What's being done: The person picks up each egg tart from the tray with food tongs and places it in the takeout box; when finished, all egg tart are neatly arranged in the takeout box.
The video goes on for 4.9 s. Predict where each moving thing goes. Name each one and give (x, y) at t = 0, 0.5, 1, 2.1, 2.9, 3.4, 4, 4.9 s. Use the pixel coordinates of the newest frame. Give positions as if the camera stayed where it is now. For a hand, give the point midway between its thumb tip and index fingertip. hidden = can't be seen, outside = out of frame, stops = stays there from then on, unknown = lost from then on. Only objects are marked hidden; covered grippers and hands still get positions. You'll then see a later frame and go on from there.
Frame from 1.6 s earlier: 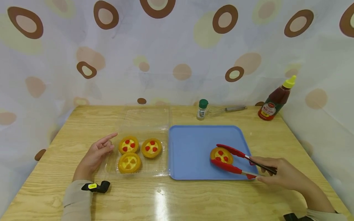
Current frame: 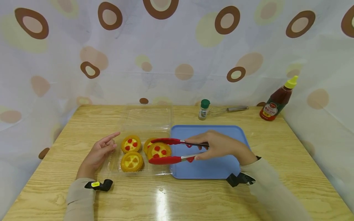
red food tongs: (183, 150) (174, 153) (174, 154) (174, 154) (175, 153) (174, 152) (182, 153) (218, 156)
egg tart with red toppings: (159, 153) (154, 158) (153, 160) stops
right hand: (193, 149) (185, 151) (183, 151) (182, 152) (183, 150) (184, 149) (192, 150) (226, 154)

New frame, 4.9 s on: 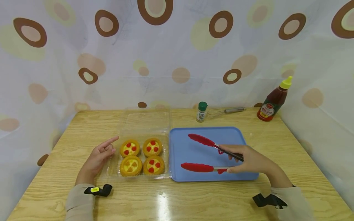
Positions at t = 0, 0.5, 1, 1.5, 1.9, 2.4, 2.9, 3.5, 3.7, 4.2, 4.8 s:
red food tongs: (216, 157) (245, 154) (265, 146) (272, 144) (270, 144) stops
right hand: (225, 155) (253, 154) (270, 147) (276, 144) (271, 144) (272, 143) (273, 141) (217, 124) (197, 121) (184, 117) (179, 110)

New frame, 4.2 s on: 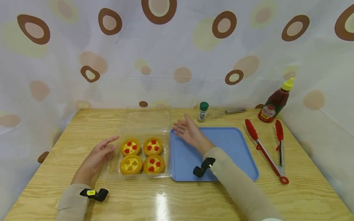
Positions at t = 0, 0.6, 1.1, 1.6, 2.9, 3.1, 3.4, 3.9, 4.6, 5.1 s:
egg tart with red toppings: (154, 165) (154, 165) (154, 165) (154, 165) (154, 165) (155, 165) (155, 158) (155, 154) stops
clear plastic takeout box: (141, 153) (142, 152) (141, 151) (140, 152) (139, 155) (139, 154) (141, 147) (141, 144) stops
left hand: (124, 140) (125, 141) (124, 140) (109, 144) (109, 159) (110, 157) (115, 151) stops
right hand: (185, 117) (181, 110) (182, 100) (180, 122) (174, 164) (174, 162) (174, 155) (174, 152) (175, 153) (175, 148)

